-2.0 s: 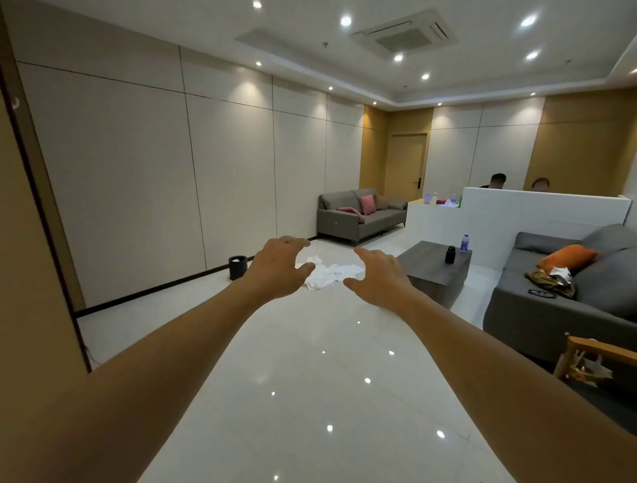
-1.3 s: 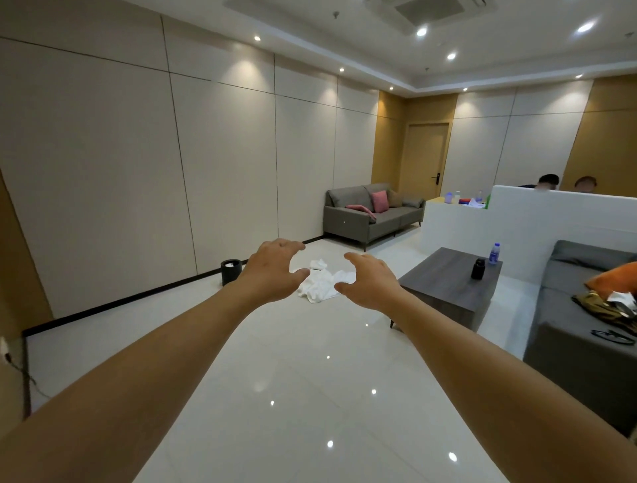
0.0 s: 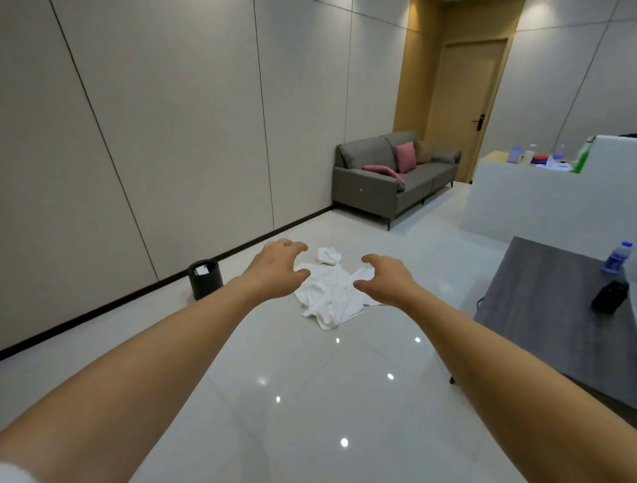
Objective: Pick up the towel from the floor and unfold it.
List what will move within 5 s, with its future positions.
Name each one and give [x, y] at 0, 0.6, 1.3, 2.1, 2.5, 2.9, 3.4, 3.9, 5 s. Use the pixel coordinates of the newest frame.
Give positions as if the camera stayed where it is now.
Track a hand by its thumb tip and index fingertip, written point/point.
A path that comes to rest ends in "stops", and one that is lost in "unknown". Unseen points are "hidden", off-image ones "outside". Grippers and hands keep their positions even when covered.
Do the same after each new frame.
white towel: [324, 302] [324, 302] [324, 302] [324, 302] [320, 303] [320, 287] [334, 239] [390, 206] [516, 213]
left hand: [307, 268]/[304, 243] [285, 238]/[285, 230] [306, 240]/[306, 239] [307, 291]/[307, 292] [306, 306]/[305, 307] [308, 285]/[309, 287] [343, 218]/[343, 219] [404, 169]/[403, 171] [523, 152]/[520, 157]
right hand: [356, 282]/[363, 258] [318, 251]/[327, 244] [328, 253]/[332, 256] [315, 300]/[315, 300] [312, 310]/[312, 314] [319, 291]/[318, 291] [349, 215]/[349, 216] [411, 176]/[412, 176] [527, 176]/[533, 181]

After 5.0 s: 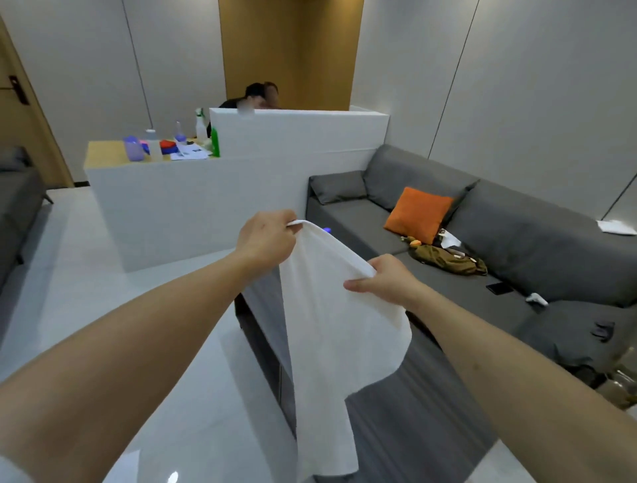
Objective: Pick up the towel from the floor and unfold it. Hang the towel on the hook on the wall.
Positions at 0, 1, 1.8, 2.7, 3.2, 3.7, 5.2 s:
white towel: [328, 334] [278, 209] [315, 232] [379, 386] [376, 381] [355, 367] [369, 394]
left hand: [288, 221]/[288, 234] [235, 147]/[237, 154] [299, 243]/[302, 248] outside [359, 408]/[357, 413] [310, 332]/[306, 333] [377, 387]/[367, 379]
right hand: [345, 285]/[356, 287] [324, 147]/[323, 151] [384, 233]/[373, 232] [485, 429]/[477, 435] [443, 368]/[442, 373] [378, 303]/[375, 302] [377, 368]/[375, 366]

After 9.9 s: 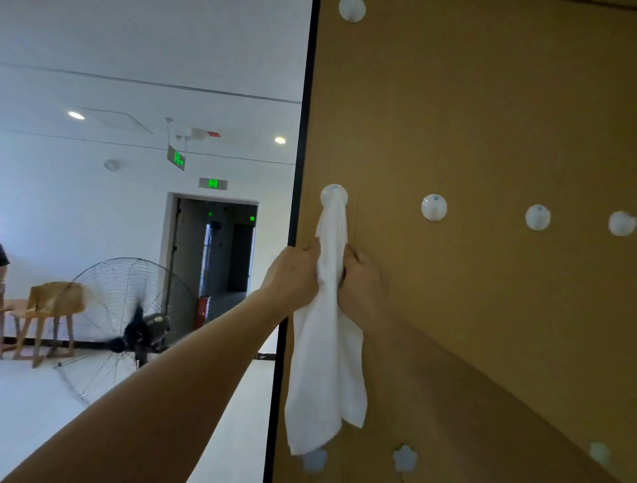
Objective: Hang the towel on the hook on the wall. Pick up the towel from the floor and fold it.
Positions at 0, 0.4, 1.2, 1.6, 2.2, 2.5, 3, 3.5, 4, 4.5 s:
white towel: [326, 334] [299, 341] hidden hidden hidden hidden hidden hidden hidden hidden
left hand: [312, 266]/[315, 247] [325, 284]/[339, 265] unknown
right hand: [341, 277]/[341, 258] [373, 318]/[378, 284] unknown

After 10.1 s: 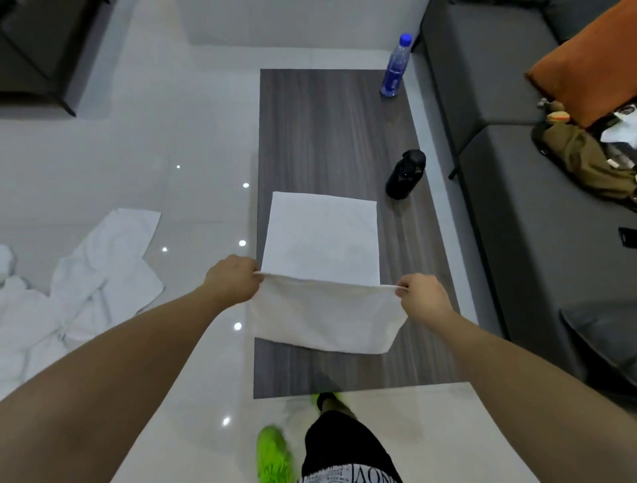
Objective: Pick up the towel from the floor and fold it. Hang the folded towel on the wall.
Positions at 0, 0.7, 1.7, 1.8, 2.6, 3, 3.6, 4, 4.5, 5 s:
white towel: [323, 274] [325, 234] [325, 252] [327, 258] [147, 384] outside hidden hidden hidden hidden
left hand: [258, 272]/[252, 279] [285, 246]/[283, 241] [296, 303]/[300, 299] [298, 307]/[303, 299] outside unknown
right hand: [404, 293]/[400, 296] [360, 252]/[356, 248] [345, 309]/[339, 301] [347, 311]/[342, 301] [75, 336]/[95, 347] unknown

